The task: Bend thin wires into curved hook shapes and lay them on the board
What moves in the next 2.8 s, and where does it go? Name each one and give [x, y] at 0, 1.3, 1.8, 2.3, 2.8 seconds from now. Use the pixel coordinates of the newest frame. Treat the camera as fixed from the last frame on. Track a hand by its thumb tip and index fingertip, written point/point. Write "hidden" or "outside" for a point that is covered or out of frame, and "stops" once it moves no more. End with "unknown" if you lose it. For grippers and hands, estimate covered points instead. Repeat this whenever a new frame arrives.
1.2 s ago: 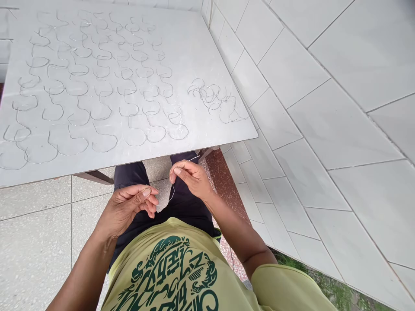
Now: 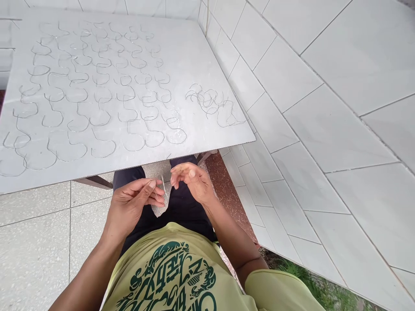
thin metal wire: [163, 186] [167, 182] [160, 187] [163, 196] [167, 195]
left hand: [158, 184]/[162, 183] [157, 191]/[161, 187] [159, 188]/[161, 190] [161, 192]/[162, 195] [162, 192]/[164, 195]
right hand: [188, 172]/[172, 173] [170, 182]/[166, 187] [166, 187]/[165, 186] [172, 176]/[170, 174] [168, 177]/[175, 180]

